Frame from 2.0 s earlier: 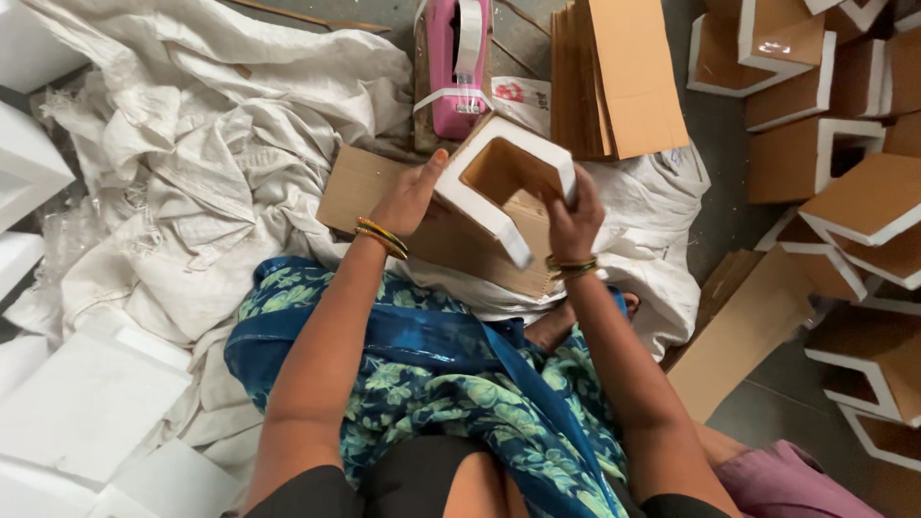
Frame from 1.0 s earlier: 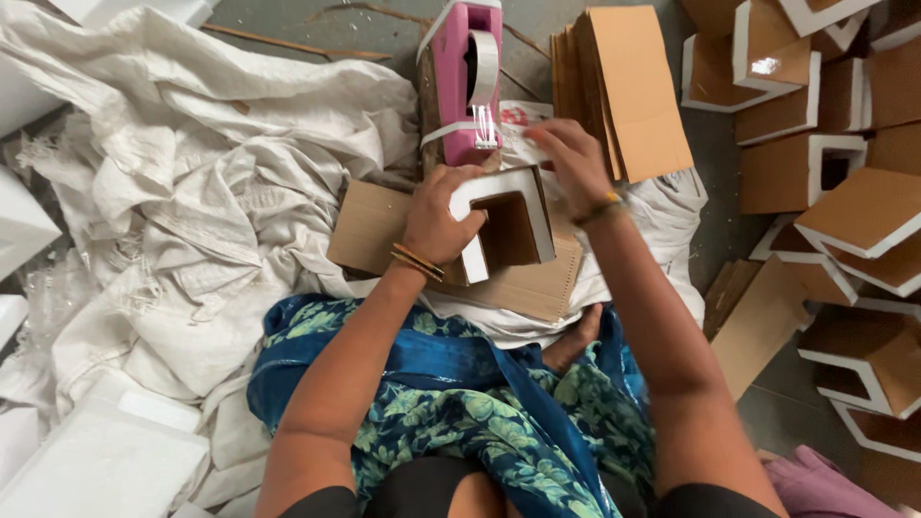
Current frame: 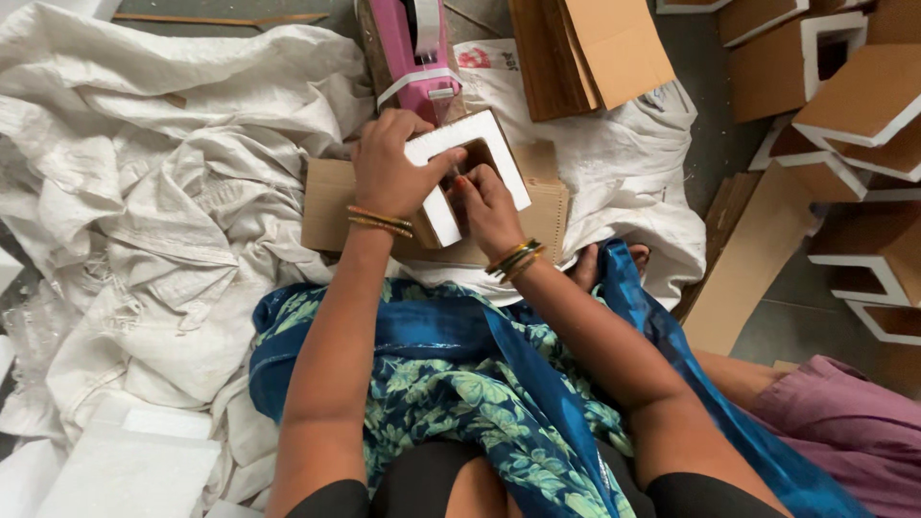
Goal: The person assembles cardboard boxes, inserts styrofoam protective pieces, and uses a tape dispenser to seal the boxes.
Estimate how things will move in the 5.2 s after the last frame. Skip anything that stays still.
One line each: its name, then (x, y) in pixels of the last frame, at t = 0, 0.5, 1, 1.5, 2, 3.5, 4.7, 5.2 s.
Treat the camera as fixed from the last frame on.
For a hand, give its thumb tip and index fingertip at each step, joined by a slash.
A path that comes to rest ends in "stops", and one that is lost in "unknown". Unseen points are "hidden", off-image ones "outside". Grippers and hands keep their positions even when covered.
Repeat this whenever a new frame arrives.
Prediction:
U-shaped styrofoam piece covered with cardboard: (469, 161) (473, 163) (462, 189) (453, 202) (456, 198) (515, 197) hidden hidden
long gray-brown cardboard strip: (429, 216) (429, 216) (429, 216) (429, 216) (429, 216) (429, 216) (456, 228) (448, 227)
left hand: (456, 153)/(428, 133) (454, 155)/(424, 140) (442, 179)/(430, 149) (445, 187)/(426, 160) (448, 181)/(427, 152) (462, 204)/(450, 177) (443, 192)/(423, 170) (435, 171)/(439, 163)
right hand: (460, 178)/(458, 187) (451, 182)/(445, 177) (432, 228)/(418, 217) (441, 113)/(440, 122) (452, 154)/(452, 154) (539, 212)/(523, 195) (285, 152)/(290, 155) outside

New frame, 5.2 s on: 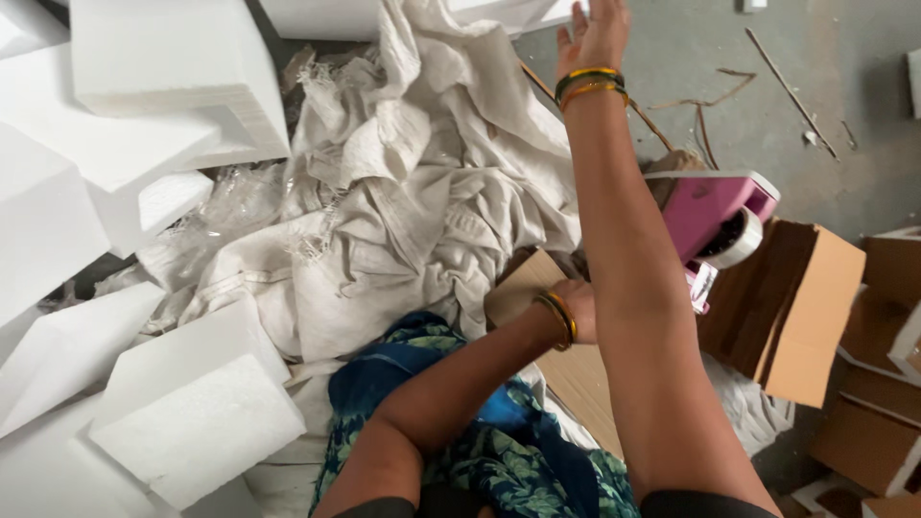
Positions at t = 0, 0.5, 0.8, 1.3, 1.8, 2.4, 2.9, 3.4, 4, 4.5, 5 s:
white U-shaped styrofoam piece: (540, 11) (568, 45) (759, 264) (642, 381) (618, 386) (661, 402) (632, 370) (636, 373) (629, 350) (622, 356) (612, 355)
long gray-brown cardboard strip: (568, 360) (580, 375) (594, 359) (563, 301) (560, 303) (558, 320) (549, 304) (543, 294) (558, 315) (583, 353) (562, 332)
left hand: (608, 322)/(608, 313) (623, 347)/(620, 322) (600, 303)/(595, 292) (550, 246)/(537, 240) (558, 258)/(563, 250) (546, 310)/(586, 287) (545, 295)/(578, 267) (529, 250)/(522, 224) (622, 313)/(603, 285) (626, 364)/(644, 293) (612, 349)/(620, 298)
right hand: outside (645, 14)/(657, 20) (754, 348)/(792, 311) (589, 426)/(621, 391) (649, 403)/(701, 371) (690, 437)/(743, 415) (655, 398)/(723, 378) (658, 396)/(726, 378) (642, 373)/(719, 355) (635, 377)/(689, 355) (653, 403)/(662, 379)

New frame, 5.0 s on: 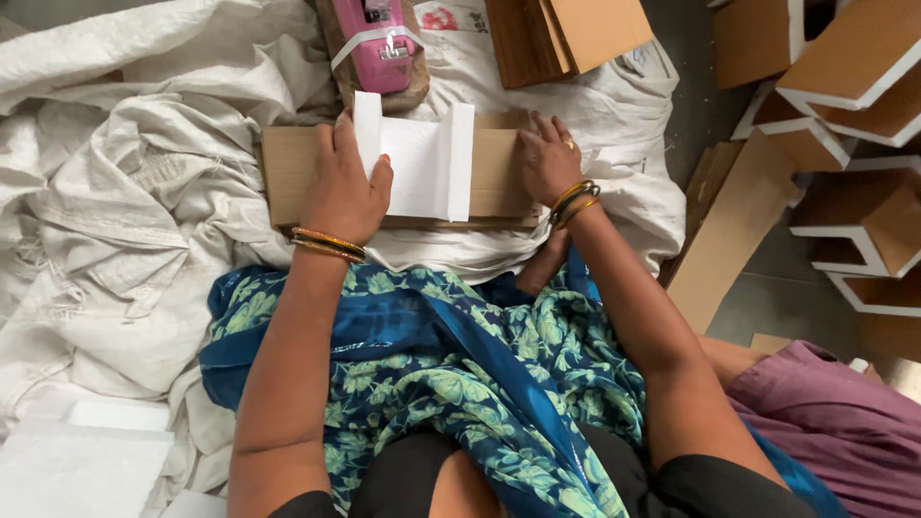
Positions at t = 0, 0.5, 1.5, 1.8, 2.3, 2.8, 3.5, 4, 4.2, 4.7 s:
white U-shaped styrofoam piece: (414, 163) (441, 171) (431, 175) (431, 173) (430, 167) (414, 197) (396, 220) (414, 176) (413, 178) (423, 179)
long gray-brown cardboard strip: (417, 176) (437, 181) (436, 222) (442, 245) (430, 258) (426, 262) (426, 271) (436, 275) (442, 276) (444, 276)
orange-brown cardboard sheet: (600, 29) (600, 29) (600, 29) (600, 29) outside (443, 148) (434, 180) (437, 188) (429, 183) (426, 180)
left hand: (386, 160)/(347, 108) (422, 161)/(386, 145) (406, 129)/(399, 109) (412, 128)/(396, 114) (415, 120)/(399, 107) (409, 127)/(393, 96) (424, 155)/(398, 110) (421, 150)/(377, 104) (423, 148)/(372, 100) (419, 147)/(368, 89)
right hand: (531, 164)/(522, 137) (513, 149)/(504, 146) (471, 223)/(480, 191) (486, 219)/(480, 186) (539, 36)/outside (496, 255)/(494, 150) (459, 272)/(461, 177) (453, 266)/(450, 200) (451, 240)/(440, 202) (444, 235)/(419, 190)

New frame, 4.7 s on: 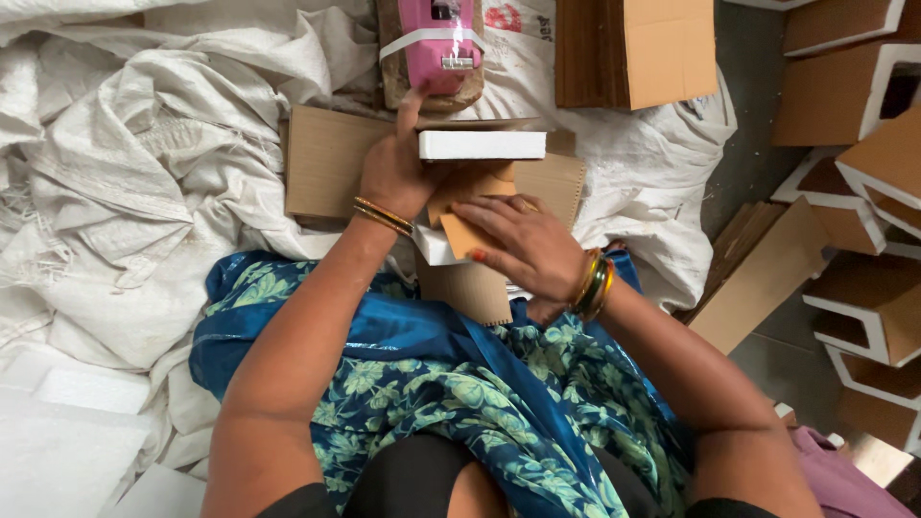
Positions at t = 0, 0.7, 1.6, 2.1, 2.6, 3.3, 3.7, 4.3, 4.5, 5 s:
orange-brown cardboard sheet: (472, 201) (463, 216) (462, 175) (468, 196) (468, 190) (467, 192) (464, 196) (462, 195) (467, 192) (451, 203)
left hand: (462, 152)/(421, 83) (457, 158)/(426, 103) (432, 151)/(427, 126) (435, 149)/(423, 126) (455, 149)/(429, 114) (454, 164)/(461, 107) (452, 169)/(476, 114) (451, 165)/(482, 115) (449, 165)/(472, 108) (472, 171)/(459, 129)
right hand: (477, 257)/(458, 204) (507, 236)/(476, 234) (479, 219)/(437, 234) (544, 184)/(528, 179) (517, 202)/(507, 169) (517, 154)/(538, 131) (528, 162)/(538, 161) (519, 156)/(556, 119) (498, 155)/(503, 115) (497, 165)/(490, 126)

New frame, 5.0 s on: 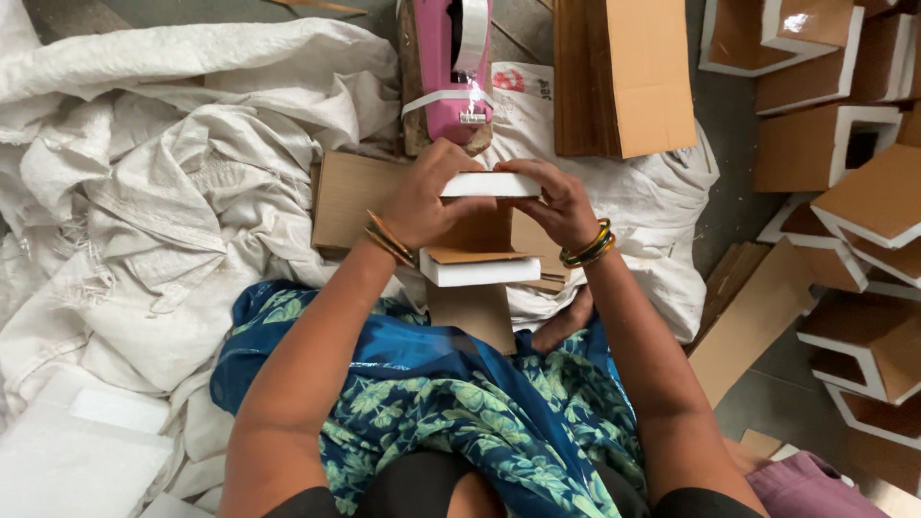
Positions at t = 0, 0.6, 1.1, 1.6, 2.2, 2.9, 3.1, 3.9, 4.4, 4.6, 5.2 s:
white U-shaped styrofoam piece: (479, 226) (467, 208) (458, 205) (461, 201) (460, 204) (465, 208) (464, 206) (465, 208) (467, 209) (468, 212) (458, 203)
long gray-brown cardboard strip: (471, 312) (460, 295) (456, 292) (459, 280) (457, 288) (460, 290) (455, 292) (457, 294) (458, 293) (462, 297) (457, 291)
orange-brown cardboard sheet: (475, 232) (465, 212) (453, 217) (458, 239) (459, 239) (464, 237) (459, 213) (464, 217) (465, 217) (463, 221) (456, 210)
left hand: (489, 205)/(479, 169) (467, 187)/(472, 139) (462, 181)/(464, 141) (459, 187)/(464, 140) (470, 177)/(464, 140) (466, 184)/(469, 140) (468, 182)/(473, 136) (475, 181)/(470, 141) (468, 177)/(464, 136) (469, 183)/(473, 136) (436, 220)/(404, 143)
right hand: (509, 201)/(504, 167) (480, 179)/(482, 139) (477, 216)/(446, 212) (443, 236)/(424, 235) (442, 237)/(424, 247) (459, 229)/(447, 228) (514, 191)/(512, 182) (483, 188)/(483, 150) (484, 189)/(485, 172) (485, 184)/(490, 155) (482, 176)/(483, 149)

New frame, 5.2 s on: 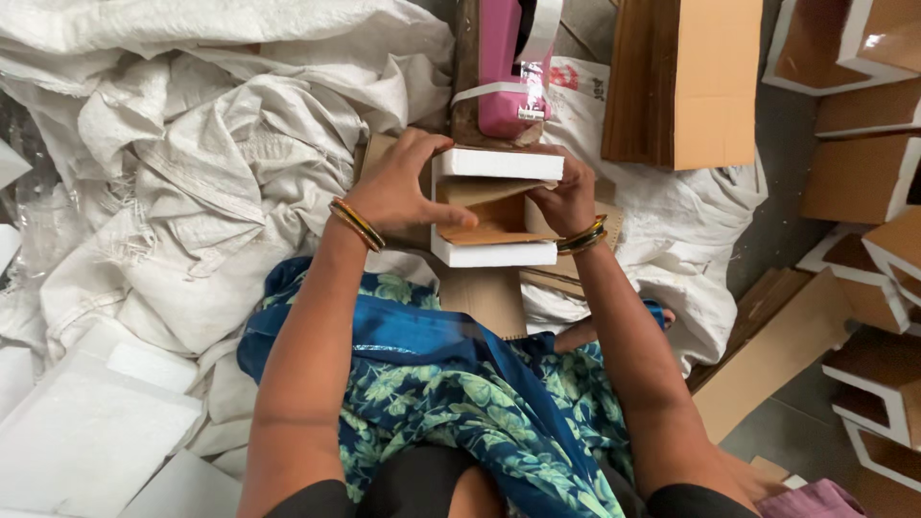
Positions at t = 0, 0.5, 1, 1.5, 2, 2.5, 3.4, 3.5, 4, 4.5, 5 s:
white U-shaped styrofoam piece: (492, 209) (492, 203) (500, 206) (499, 206) (502, 210) (496, 208) (492, 223) (490, 228) (488, 223) (491, 219) (504, 217)
left hand: (470, 225)/(446, 142) (446, 185)/(441, 154) (511, 189)/(514, 145) (501, 190)/(514, 143) (502, 192)/(520, 153) (500, 184)/(521, 140) (489, 201)/(507, 164) (488, 204)/(506, 165) (489, 208)/(507, 168) (493, 198)/(507, 160) (510, 189)/(532, 150)
right hand: (519, 183)/(524, 156) (527, 186)/(523, 163) (518, 186)/(521, 163) (516, 182)/(519, 163) (578, 135)/(571, 115) (565, 152)/(569, 161) (527, 199)/(520, 166) (570, 175)/(544, 166) (512, 156)/(515, 154) (526, 197)/(515, 158) (528, 198)/(517, 173)

